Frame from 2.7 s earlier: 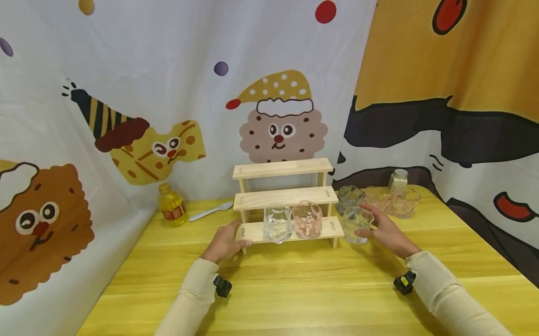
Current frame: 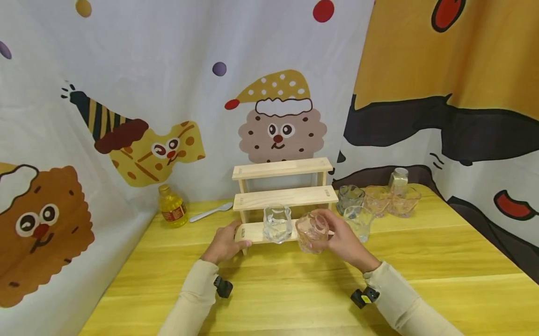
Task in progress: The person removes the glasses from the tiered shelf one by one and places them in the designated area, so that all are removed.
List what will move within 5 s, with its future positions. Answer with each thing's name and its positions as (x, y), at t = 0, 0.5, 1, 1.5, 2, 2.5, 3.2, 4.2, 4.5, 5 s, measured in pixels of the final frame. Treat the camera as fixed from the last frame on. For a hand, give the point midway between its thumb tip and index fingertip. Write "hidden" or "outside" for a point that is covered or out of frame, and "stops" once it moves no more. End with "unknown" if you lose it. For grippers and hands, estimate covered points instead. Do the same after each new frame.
pink textured glass: (312, 232) (334, 257) (373, 264) (401, 242) (393, 227) (390, 223) stops
right hand: (310, 229) (333, 250) (372, 257) (399, 233) (393, 219) (390, 217) (395, 202) (282, 215) (276, 213) (274, 214)

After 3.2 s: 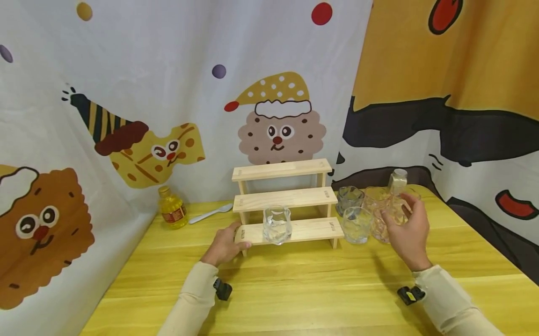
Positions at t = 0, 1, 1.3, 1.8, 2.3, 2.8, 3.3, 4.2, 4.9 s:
clear faceted glass: (277, 225) (277, 224) (276, 224) (277, 225) (279, 233) (309, 266) (362, 266) (427, 236) (421, 228)
right hand: (394, 203) (281, 216) (275, 214) (274, 215) (275, 225) (306, 257) (361, 255) (429, 225) (422, 217)

